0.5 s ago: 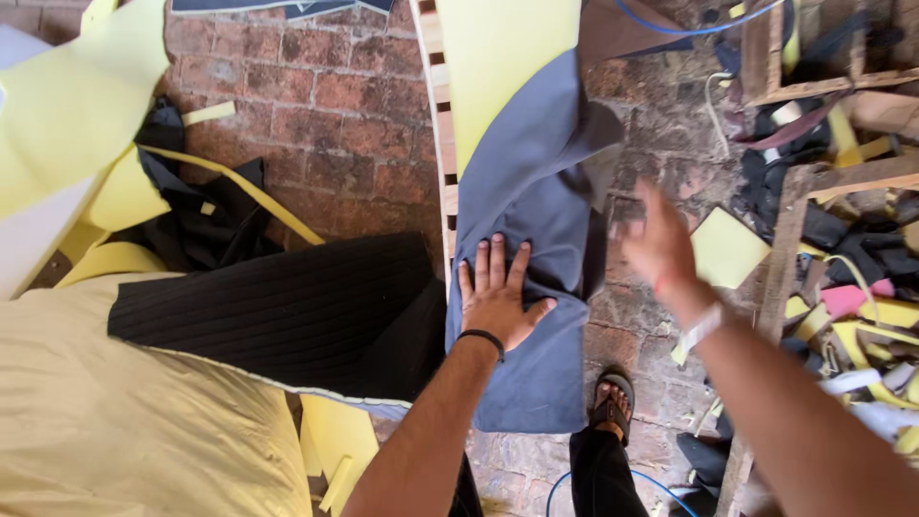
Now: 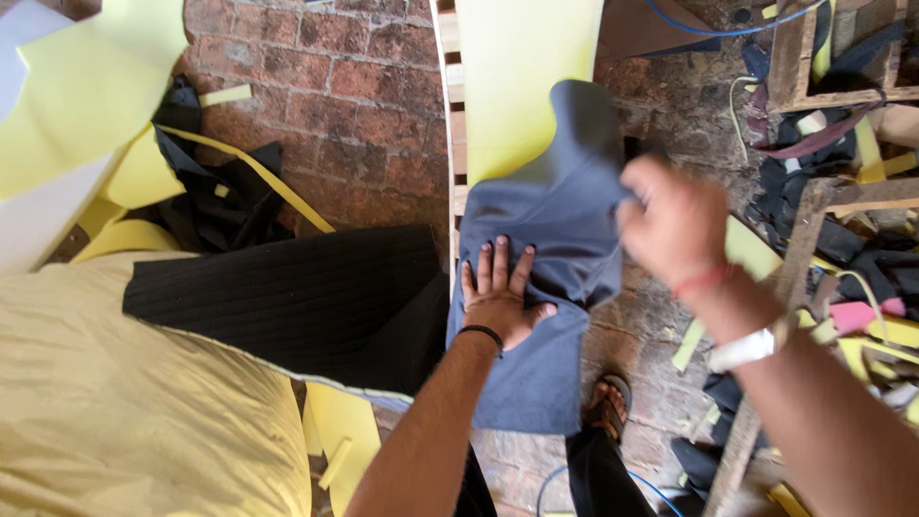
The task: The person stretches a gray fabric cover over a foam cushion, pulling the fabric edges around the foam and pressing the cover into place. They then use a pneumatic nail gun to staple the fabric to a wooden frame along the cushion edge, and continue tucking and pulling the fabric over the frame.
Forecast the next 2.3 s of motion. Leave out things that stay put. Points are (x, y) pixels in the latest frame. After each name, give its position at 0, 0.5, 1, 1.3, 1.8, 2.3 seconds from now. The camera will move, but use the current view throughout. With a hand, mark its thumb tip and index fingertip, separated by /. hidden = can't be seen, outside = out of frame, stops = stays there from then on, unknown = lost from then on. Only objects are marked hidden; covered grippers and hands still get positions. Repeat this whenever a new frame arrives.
gray fabric cover: (543, 251) (558, 250) (557, 267) (572, 359) (544, 366) (543, 310)
left hand: (550, 309)/(525, 249) (538, 247)/(503, 178) (535, 275)/(528, 192) (508, 306)/(524, 264) (506, 337)/(519, 332) (492, 184)/(502, 167)
right hand: (624, 200)/(621, 186) (611, 232)/(653, 163) (657, 235)/(652, 209) (544, 443)/(549, 435) (576, 352)/(559, 319) (550, 270)/(581, 199)

